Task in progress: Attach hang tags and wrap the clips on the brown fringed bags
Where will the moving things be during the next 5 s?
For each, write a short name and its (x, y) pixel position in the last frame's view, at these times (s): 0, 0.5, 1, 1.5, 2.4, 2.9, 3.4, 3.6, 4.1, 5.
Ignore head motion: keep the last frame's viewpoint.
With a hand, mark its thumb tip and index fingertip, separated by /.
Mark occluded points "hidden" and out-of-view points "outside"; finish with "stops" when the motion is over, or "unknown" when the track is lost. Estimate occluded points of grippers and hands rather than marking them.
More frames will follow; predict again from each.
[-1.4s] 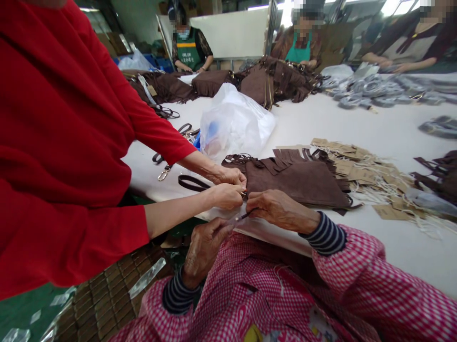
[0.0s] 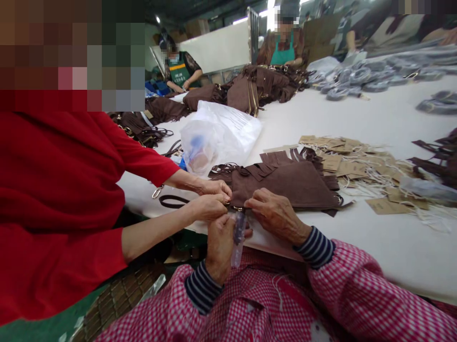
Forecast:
brown fringed bag: (284, 184) (286, 186) (283, 187) (278, 192) (272, 193) (272, 195) (271, 192) (271, 193) (265, 191) (262, 192)
small clear plastic sleeve: (239, 237) (239, 235) (233, 242) (224, 244) (216, 235) (224, 228) (224, 219) (227, 221) (218, 236) hidden
left hand: (241, 213)/(243, 223) (238, 211)/(243, 217) (241, 218)/(239, 222) (232, 217)/(231, 223) (225, 220)/(226, 231) (224, 221)/(224, 235) (223, 232)/(225, 236) (224, 225)/(228, 233) (222, 224)/(229, 234) (217, 229)/(223, 233)
right hand: (252, 208)/(247, 208) (252, 211)/(245, 214) (254, 216)/(245, 219) (238, 226)/(232, 226) (229, 225)/(233, 229) (236, 227)/(231, 230) (231, 224)/(226, 225) (228, 228)/(233, 231) (227, 230)/(229, 232) unknown

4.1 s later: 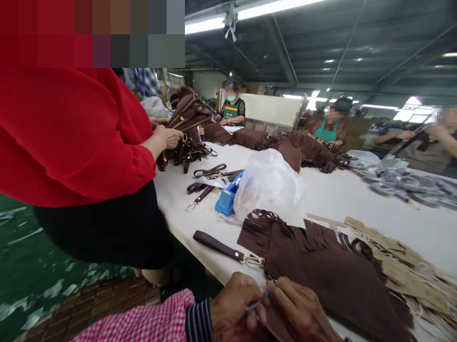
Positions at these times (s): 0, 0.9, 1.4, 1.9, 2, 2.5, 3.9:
small clear plastic sleeve: (257, 302) hidden hidden hidden (264, 289) (266, 296) (259, 301)

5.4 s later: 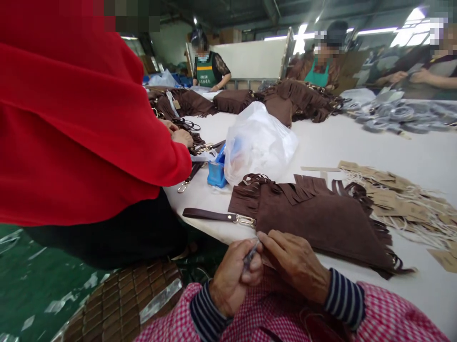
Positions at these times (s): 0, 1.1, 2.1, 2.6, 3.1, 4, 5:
brown wrist strap with metal clip: (214, 216) (272, 228) (250, 230) stops
small clear plastic sleeve: (252, 252) hidden hidden hidden hidden (314, 257) (314, 257)
long translucent plastic sleeve: (200, 157) (200, 157) (206, 155) (206, 159) (201, 161) (189, 214) (222, 341)
left hand: (257, 240)/(262, 252) (258, 235)/(263, 233) (199, 165)/(203, 156) (201, 163)/(203, 166) (187, 165)/(193, 163) (189, 204)/(192, 213) (240, 300)/(231, 307)
right hand: (266, 250)/(258, 240) (262, 173)/(257, 172) (249, 171)/(249, 173) (248, 174)/(247, 174) (248, 175)/(245, 173) (192, 210)/(190, 212) (246, 282)/(248, 285)

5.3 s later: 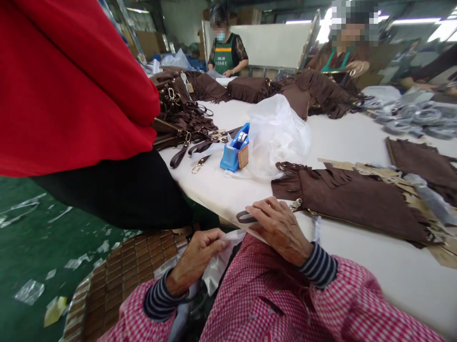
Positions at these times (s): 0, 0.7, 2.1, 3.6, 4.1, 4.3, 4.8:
brown wrist strap with metal clip: (251, 216) (250, 220) (280, 208) (278, 208) (263, 209) (261, 209) (271, 206)
long translucent plastic sleeve: (220, 258) (225, 238) (274, 210) (267, 209) (259, 210) (257, 211) (271, 206)
left hand: (229, 241)/(228, 251) (234, 230)/(230, 239) (290, 200)/(280, 212) (297, 207)/(285, 210) (279, 204)/(275, 207) (279, 203)/(268, 207) (273, 202)/(267, 210)
right hand: (250, 224)/(247, 211) (252, 221)/(254, 227) (288, 211)/(286, 204) (304, 210)/(298, 194) (282, 209)/(279, 209) (282, 211)/(279, 213) (277, 212)/(277, 217)

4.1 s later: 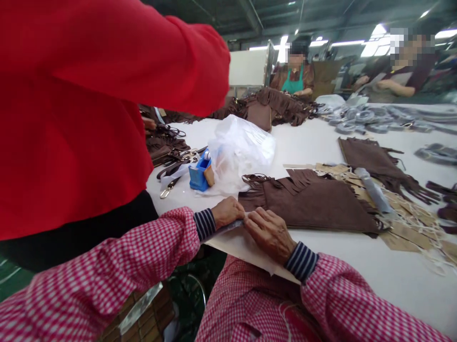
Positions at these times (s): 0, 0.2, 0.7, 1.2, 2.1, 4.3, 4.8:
brown wrist strap with metal clip: (230, 226) (229, 226) (239, 221) (242, 220) (227, 243) hidden hidden
long translucent plastic sleeve: (226, 229) (224, 229) (239, 221) (242, 220) (217, 254) hidden hidden
left hand: (245, 218)/(241, 222) (245, 218)/(235, 223) (241, 217)/(237, 225) (239, 228)/(240, 229) (240, 233)/(240, 239) unknown
right hand: (247, 223)/(245, 224) (247, 226)/(246, 228) (244, 227)/(245, 232) (245, 221)/(243, 221) (250, 229)/(244, 231) (187, 177)/(189, 179) (191, 180)/(193, 181)

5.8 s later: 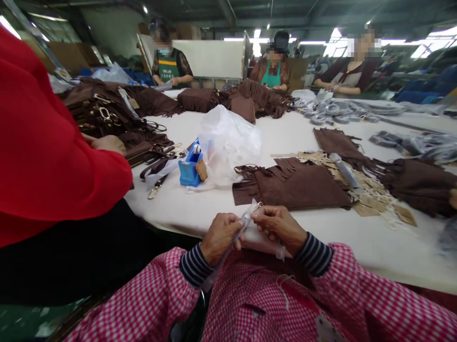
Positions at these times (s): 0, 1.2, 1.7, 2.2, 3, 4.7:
brown fringed bag: (296, 186) (296, 186) (296, 186) (296, 186) (296, 186) (370, 138)
brown wrist strap with metal clip: (238, 233) (235, 231) (234, 229) (240, 244) (250, 222) (326, 163)
small clear plastic sleeve: (281, 252) hidden hidden hidden hidden (401, 172)
long translucent plastic sleeve: (227, 252) (229, 253) (227, 251) (238, 269) (202, 258) (321, 167)
left hand: (248, 220)/(245, 235) (250, 208)/(248, 217) (251, 212)/(246, 222) (257, 223)/(256, 229) (247, 236)/(251, 235) (272, 183)/(265, 189)
right hand: (249, 215)/(257, 224) (255, 221)/(258, 222) (251, 218)/(254, 222) (245, 221)/(248, 221) (247, 215)/(254, 231) outside/(437, 113)

